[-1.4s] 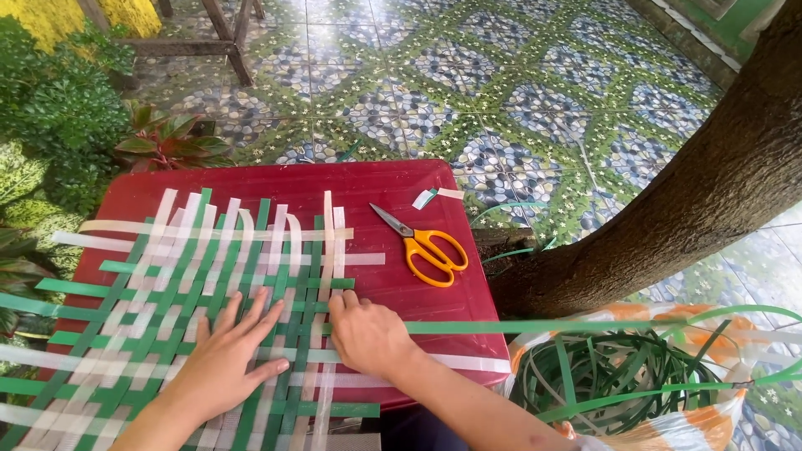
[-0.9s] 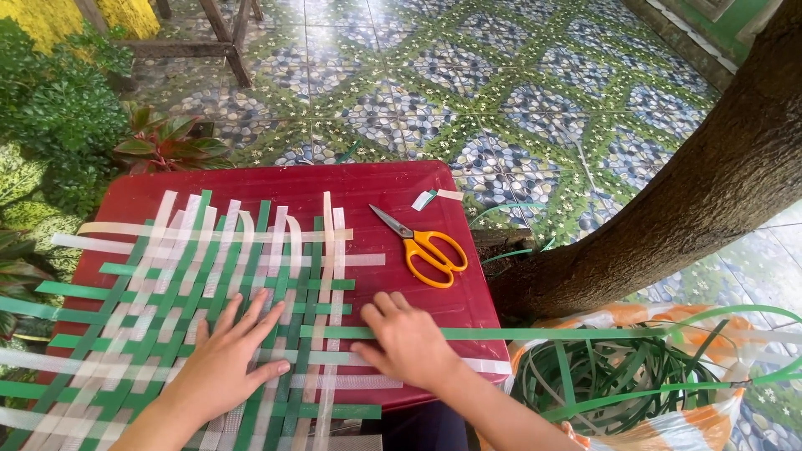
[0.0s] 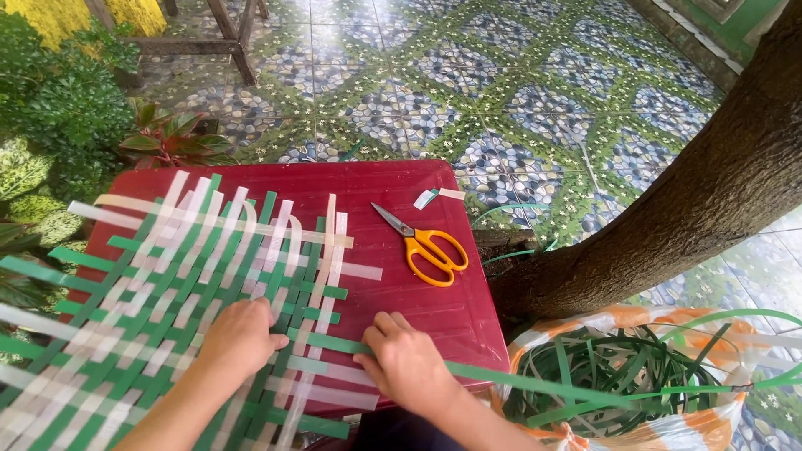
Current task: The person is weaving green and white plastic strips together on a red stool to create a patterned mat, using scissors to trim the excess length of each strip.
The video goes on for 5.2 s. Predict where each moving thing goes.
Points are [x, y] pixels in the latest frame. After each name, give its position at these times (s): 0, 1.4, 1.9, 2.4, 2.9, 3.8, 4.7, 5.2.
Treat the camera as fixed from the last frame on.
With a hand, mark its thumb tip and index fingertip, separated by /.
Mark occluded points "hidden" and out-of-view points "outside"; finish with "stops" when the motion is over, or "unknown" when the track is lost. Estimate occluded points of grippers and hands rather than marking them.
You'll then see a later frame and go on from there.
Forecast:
orange-handled scissors: [422, 244] [422, 244] [422, 244] [418, 242] [430, 245] [345, 343] [324, 337] [342, 354]
long green plastic strip: [451, 370] [440, 388] [446, 392] [433, 387] stops
left hand: [288, 344]/[269, 328] [273, 342]/[264, 343] [269, 348]/[263, 340] [291, 341]/[264, 339] [292, 333]/[263, 341] [282, 368]/[221, 310] [277, 380]/[213, 310] [275, 382]/[214, 311]
right hand: [358, 358]/[372, 350] [348, 362]/[354, 351] [350, 366]/[362, 360] [419, 260]/[435, 238] [431, 264]/[446, 256] [341, 372]/[374, 334] [326, 363]/[353, 326] [341, 380]/[368, 347]

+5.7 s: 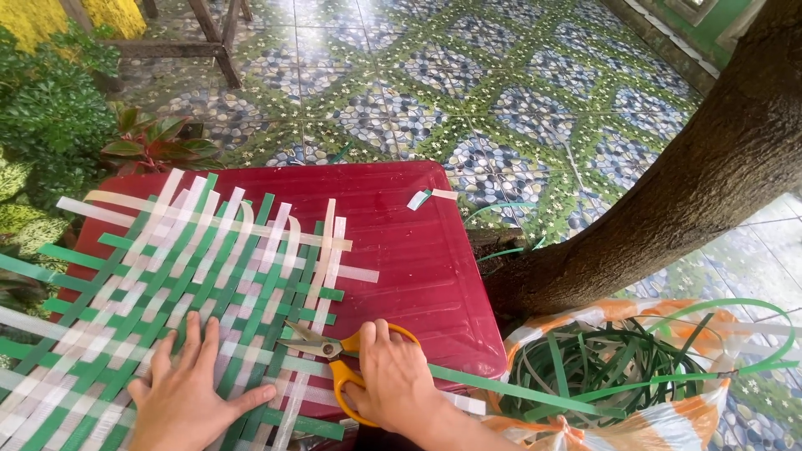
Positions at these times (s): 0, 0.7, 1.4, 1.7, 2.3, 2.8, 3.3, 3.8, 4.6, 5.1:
orange-handled scissors: [346, 353] [338, 339] [345, 347] [342, 343] [326, 337] [335, 339] [354, 343] [352, 343] [334, 340] [332, 338]
left hand: [280, 382]/[214, 315] [281, 379]/[212, 315] [284, 379]/[212, 314] [285, 375]/[213, 316] [285, 377]/[216, 316] [286, 379]/[219, 315] [276, 340]/[270, 337] [296, 338]/[271, 332] [291, 342]/[267, 347] [279, 344]/[261, 341]
right hand: [344, 381]/[370, 345] [342, 360]/[364, 329] [349, 368]/[374, 342] [349, 363]/[370, 336] [342, 355]/[353, 320] [353, 346]/[367, 326] [361, 371]/[384, 328] [361, 369]/[379, 324] [353, 355]/[364, 324] [350, 352]/[366, 327]

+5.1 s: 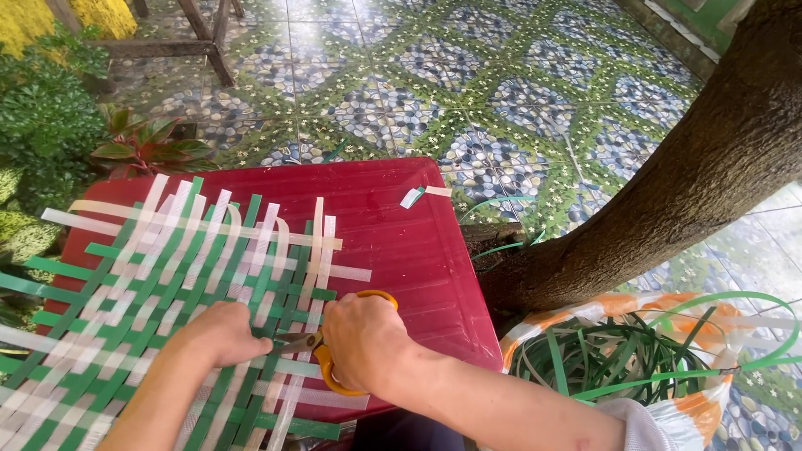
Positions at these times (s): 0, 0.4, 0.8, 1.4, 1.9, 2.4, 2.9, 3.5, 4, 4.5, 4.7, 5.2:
green and white woven mat: [162, 327] [160, 330] [161, 328] [164, 326] [161, 328] [205, 340] stops
orange-handled scissors: [320, 343] [329, 346] [327, 346] [327, 343] [340, 344] [369, 320] [373, 322] [369, 321] [374, 320] [379, 314] [372, 313] [355, 320]
left hand: [268, 349]/[248, 347] [271, 348]/[242, 353] [272, 349]/[253, 329] [278, 349]/[252, 349] [216, 387]/[242, 297] [266, 389]/[252, 314] [255, 354]/[296, 316] [257, 353]/[281, 332] [262, 341]/[297, 336] [262, 349]/[290, 337] [258, 354]/[272, 334] [258, 350]/[276, 318]
right hand: [338, 357]/[355, 331] [335, 370]/[366, 336] [338, 363]/[358, 331] [335, 360]/[359, 327] [352, 367]/[369, 330] [380, 340]/[392, 306] [386, 341]/[394, 308] [386, 341]/[389, 305] [391, 341]/[393, 309] [397, 334]/[395, 302] [388, 333]/[388, 302] [366, 337]/[379, 303]

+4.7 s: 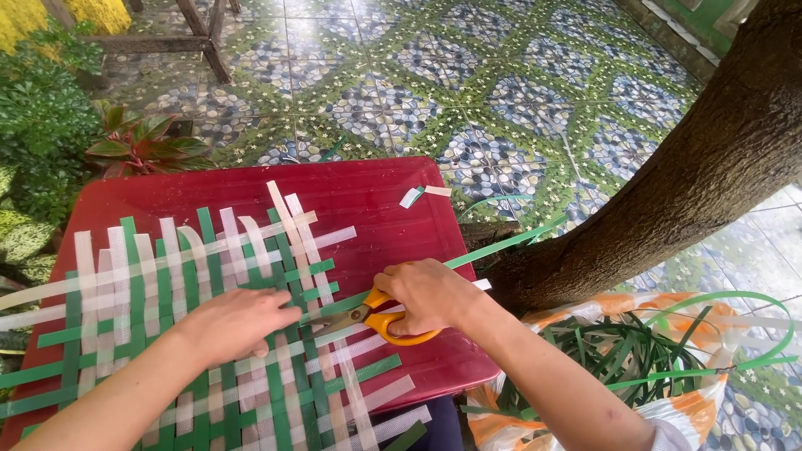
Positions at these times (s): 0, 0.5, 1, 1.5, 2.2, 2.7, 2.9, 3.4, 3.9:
orange-handled scissors: [372, 313] [356, 320] [370, 317] [372, 325] [368, 340] stops
left hand: [258, 354]/[272, 334] [258, 350]/[276, 318] [266, 373]/[230, 292] [266, 397]/[207, 328] [266, 412]/[198, 338] [268, 409]/[209, 335] stops
right hand: [389, 333]/[388, 302] [366, 337]/[379, 303] [371, 334]/[391, 316] [348, 343]/[403, 344] [335, 364]/[408, 363] [354, 364]/[404, 349] [369, 369]/[397, 359] [344, 362]/[392, 372] [358, 363]/[398, 363]

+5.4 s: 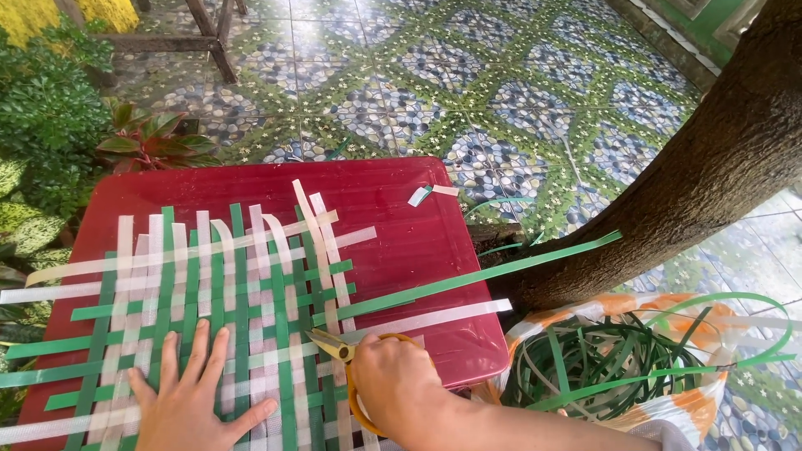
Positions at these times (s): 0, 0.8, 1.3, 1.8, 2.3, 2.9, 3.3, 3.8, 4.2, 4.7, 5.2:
green and white woven mat: [213, 336] [215, 332] [215, 334] [219, 336] [223, 333] [226, 332] [225, 333] [228, 331] [228, 329] [206, 316] [198, 297]
orange-handled scissors: [351, 361] [382, 344] [373, 359] [371, 367] [390, 350] [378, 330] [363, 333] [374, 343] [424, 266] [393, 254] [399, 258]
left hand: [281, 396]/[226, 325] [277, 400]/[228, 325] [277, 400]/[227, 326] [277, 402]/[228, 325] [275, 403]/[228, 325] [272, 405]/[231, 324] [268, 410]/[232, 325] [270, 410]/[231, 324] [266, 406]/[232, 322] [239, 391]/[229, 310] [220, 348]/[227, 281]
right hand: [383, 372]/[389, 370] [376, 375]/[409, 353] [382, 383]/[405, 354] [378, 401]/[402, 365] [398, 376]/[419, 344] [404, 336]/[419, 333] [399, 312]/[411, 337] [394, 355]/[400, 345] [423, 281]/[440, 273] [397, 271]/[411, 258] [392, 307]/[403, 291]

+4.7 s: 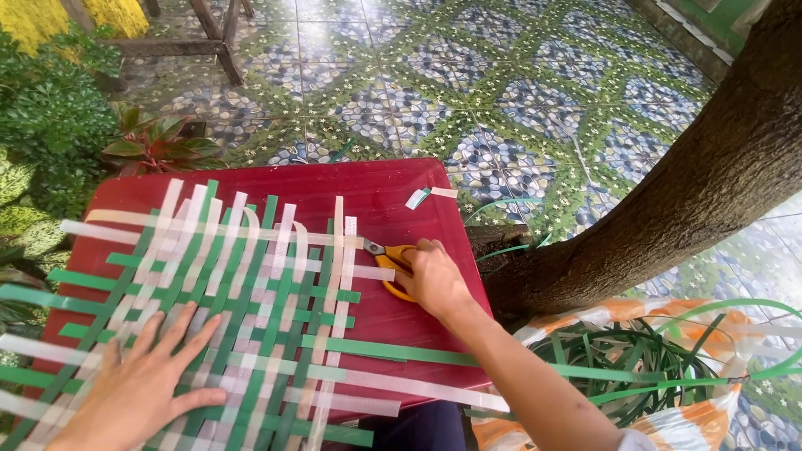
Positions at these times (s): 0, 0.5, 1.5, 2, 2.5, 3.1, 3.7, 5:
green and white woven mat: [198, 321] [191, 301] [184, 313] [199, 301] [199, 304] [202, 302] stops
long green plastic strip: [441, 357] [441, 357] [369, 418] [371, 425] [374, 433] [362, 437] stops
left hand: [230, 396]/[222, 314] [212, 353]/[221, 286] [299, 394]/[265, 308] [327, 382]/[263, 307] [323, 377]/[281, 313] [320, 384]/[286, 317] [290, 394]/[289, 322] [293, 358]/[289, 334]
right hand: [393, 275]/[408, 261] [384, 314]/[395, 296] [362, 433]/[378, 412] unknown

